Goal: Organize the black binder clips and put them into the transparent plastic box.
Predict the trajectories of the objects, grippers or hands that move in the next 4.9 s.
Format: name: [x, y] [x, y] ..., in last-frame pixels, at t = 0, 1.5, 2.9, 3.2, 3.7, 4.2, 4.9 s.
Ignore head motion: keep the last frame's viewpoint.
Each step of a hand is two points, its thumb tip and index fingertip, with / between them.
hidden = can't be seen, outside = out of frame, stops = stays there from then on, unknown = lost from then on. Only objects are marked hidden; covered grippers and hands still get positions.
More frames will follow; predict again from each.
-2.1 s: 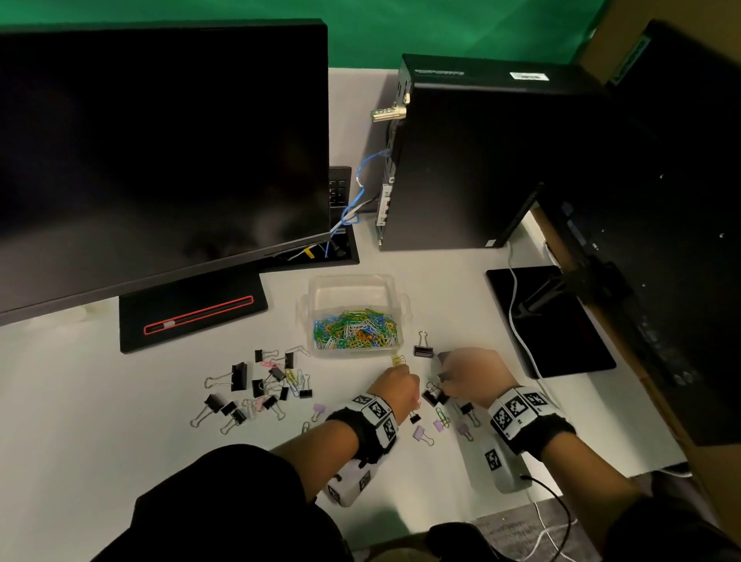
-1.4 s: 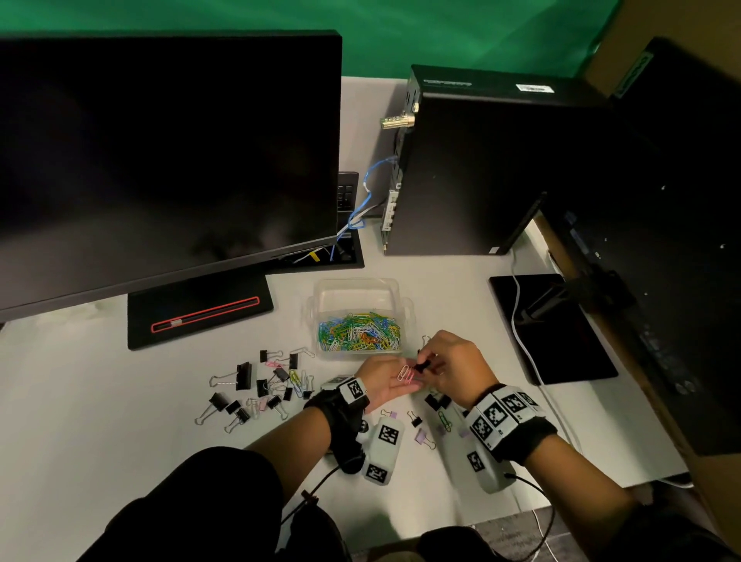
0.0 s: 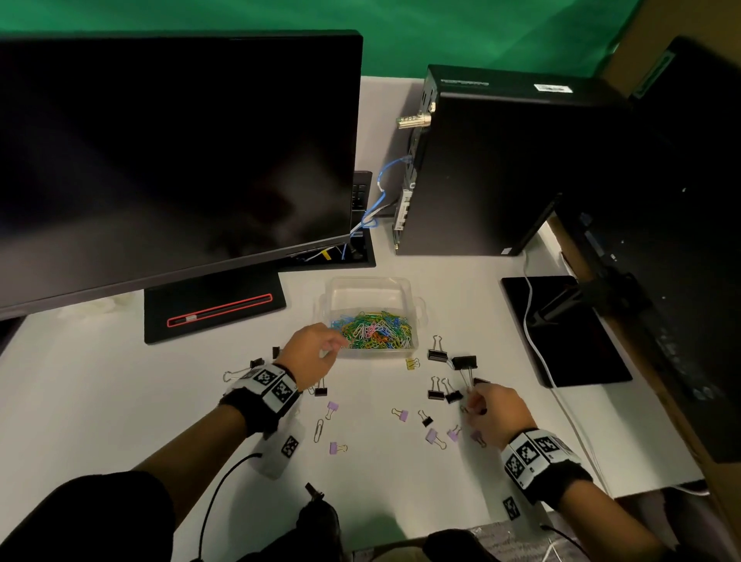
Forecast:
left hand: [332, 348]/[348, 343] [297, 395]/[305, 380] [310, 357]/[320, 352] [356, 321]/[355, 317] [280, 346]/[289, 342] [282, 366]/[287, 358] [315, 379]/[322, 370]
right hand: [472, 416]/[469, 410] [364, 343]/[359, 337] [382, 342]/[383, 344] [389, 344]/[386, 349] [344, 348]/[330, 332] [318, 353]/[302, 341] [335, 359]/[329, 363]

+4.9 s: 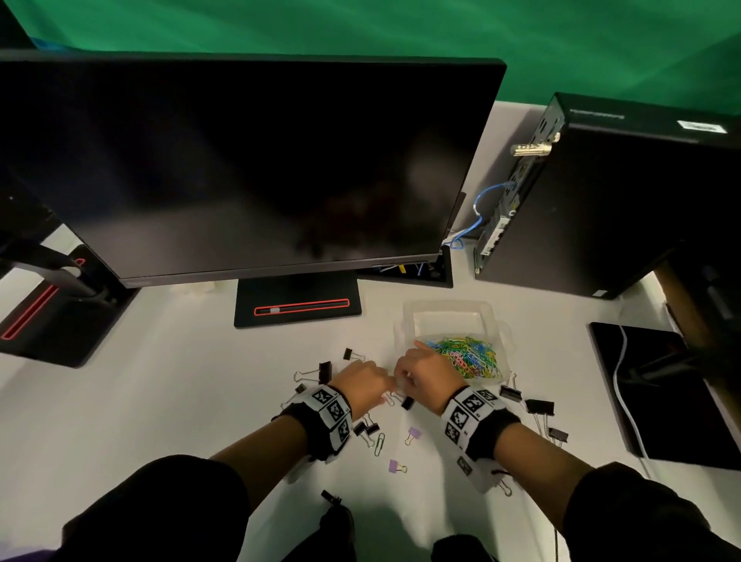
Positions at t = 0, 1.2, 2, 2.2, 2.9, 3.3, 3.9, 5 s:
large black binder clip: [325, 372] [325, 372] [325, 372] [331, 377] [354, 394] [351, 396] [318, 386] [315, 393]
large black binder clip: [540, 407] [540, 407] [553, 414] [561, 421] [549, 430] [542, 436] stops
left hand: [381, 391]/[388, 384] [440, 372]/[434, 373] [410, 368]/[430, 354] [378, 368]/[394, 354] [379, 429]/[376, 381] [341, 400]/[359, 378] [335, 394]/[322, 378] [316, 453]/[323, 445]
right hand: [405, 376]/[399, 379] [564, 401]/[548, 387] [541, 420]/[546, 407] [549, 425]/[546, 410] [517, 415]/[514, 418] [536, 405]/[537, 406] [373, 423]/[372, 416] [342, 432]/[340, 420]

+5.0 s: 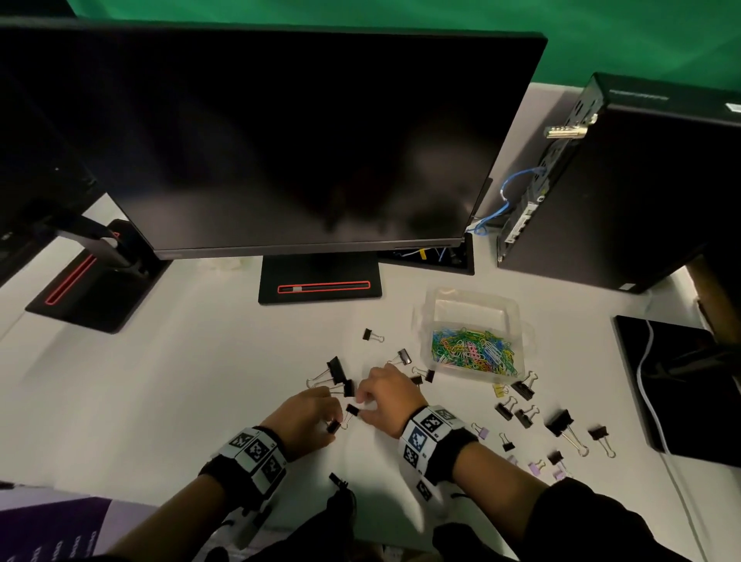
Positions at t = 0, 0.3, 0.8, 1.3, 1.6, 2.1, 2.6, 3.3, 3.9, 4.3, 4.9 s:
large black binder clip: [336, 370] [336, 370] [336, 370] [342, 374] [336, 367] [398, 388] [392, 382] [392, 382] [392, 382] [390, 386] [413, 401]
large black binder clip: [559, 422] [559, 422] [559, 422] [559, 422] [559, 425] [494, 412] [468, 417] [458, 415] [457, 421] [470, 430] [468, 419]
medium black binder clip: [522, 389] [522, 389] [522, 389] [522, 389] [522, 389] [481, 390] [469, 390] hidden hidden hidden hidden
small black binder clip: [508, 446] [508, 446] [508, 446] [508, 446] [508, 446] [469, 419] hidden hidden hidden hidden hidden
small black binder clip: [333, 426] [321, 423] [350, 410] [326, 425] [326, 425] hidden hidden hidden hidden hidden hidden
left hand: [335, 426]/[342, 419] [327, 425]/[332, 408] [359, 412]/[357, 399] [336, 363]/[338, 369] [346, 374]/[340, 348] [407, 416]/[404, 373] [427, 427]/[432, 420] [454, 354]/[454, 359] [400, 341]/[408, 318] [398, 424]/[402, 354] [422, 426]/[411, 384]
right hand: [360, 408]/[358, 397] [365, 419]/[369, 414] [432, 357]/[429, 358] [556, 387]/[557, 366] [562, 416]/[584, 402] [479, 426]/[497, 397] [541, 473]/[538, 417] [448, 434]/[455, 383] [439, 439]/[442, 388] [468, 477]/[466, 389] [461, 430]/[458, 412]

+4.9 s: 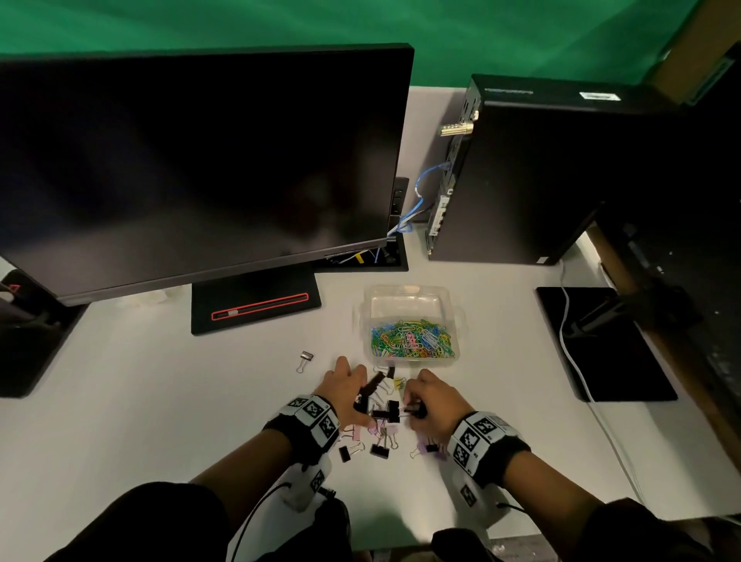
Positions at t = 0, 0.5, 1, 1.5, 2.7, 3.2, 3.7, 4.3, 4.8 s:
large black binder clip: [361, 403] [350, 396] [359, 361] [368, 327] [398, 301] stops
large black binder clip: [418, 409] [434, 350] [432, 327] [431, 308] stops
left hand: [375, 426]/[360, 387] [357, 406]/[353, 399] [349, 399]/[344, 391] [373, 335]/[372, 331] [322, 419]/[299, 367] [364, 473]/[351, 388] [372, 433]/[364, 403] [358, 389]/[362, 386] [391, 299]/[399, 290]
right hand: [412, 421]/[407, 404] [426, 369]/[422, 364] [419, 292]/[414, 290] [457, 294]/[440, 287] [420, 456]/[413, 362] [391, 473]/[378, 376] [373, 440]/[371, 389] [399, 412]/[397, 402] [426, 417]/[422, 413]

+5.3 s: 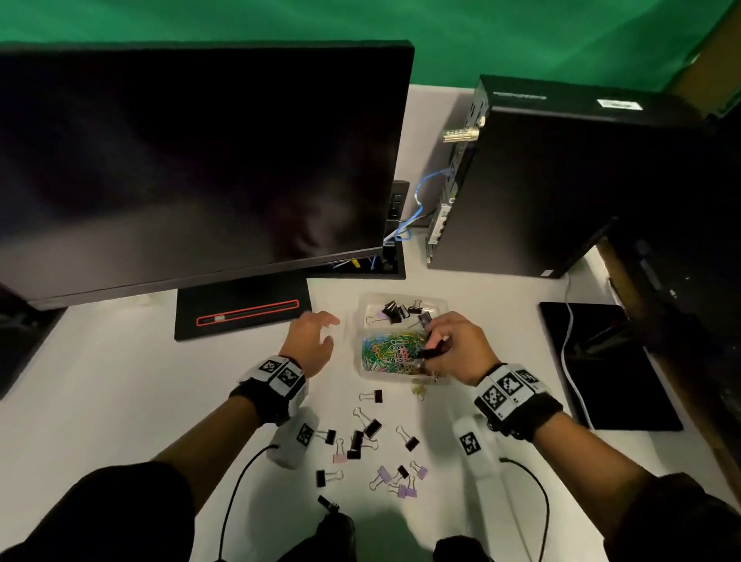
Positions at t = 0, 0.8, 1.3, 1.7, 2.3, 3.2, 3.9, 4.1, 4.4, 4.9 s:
left hand: [328, 335]/[337, 320] [336, 450]/[327, 388] [342, 476]/[347, 413] [372, 481]/[373, 381] [355, 431]/[360, 420] [375, 333]/[381, 328] [341, 354]/[354, 348] [345, 396]/[354, 384] [378, 443]/[385, 393] [364, 482]/[377, 418]
right hand: [420, 371]/[426, 358] [430, 319]/[416, 303] [419, 395]/[404, 383] [413, 518]/[401, 407] [372, 451]/[369, 414] [418, 426]/[414, 424] [407, 324]/[400, 318] [407, 316]/[390, 310] [434, 337]/[417, 330] [427, 423]/[412, 392]

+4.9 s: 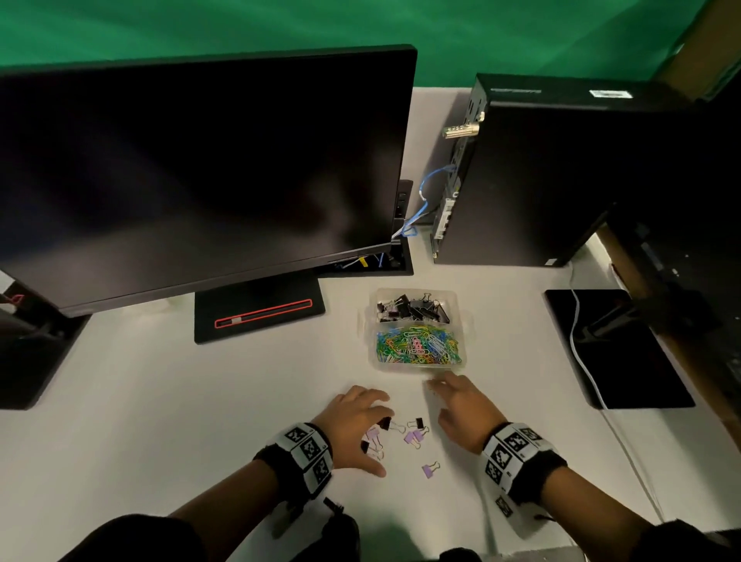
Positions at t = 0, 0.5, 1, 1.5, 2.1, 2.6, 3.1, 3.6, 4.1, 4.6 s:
left hand: [387, 469]/[395, 408] [378, 475]/[384, 401] [375, 422]/[380, 412] [390, 351]/[394, 348] [388, 292]/[392, 290] [404, 336]/[416, 339] [415, 446]/[425, 390] [406, 433]/[407, 416] [386, 427]/[390, 422] [397, 334]/[395, 332]
right hand: [444, 410]/[427, 382] [414, 487]/[400, 405] [414, 428]/[412, 417] [448, 395]/[440, 395] [435, 320]/[433, 320] [457, 308]/[435, 305] [435, 450]/[426, 396] [420, 455]/[417, 430] [438, 437]/[430, 434] [435, 317]/[427, 315]

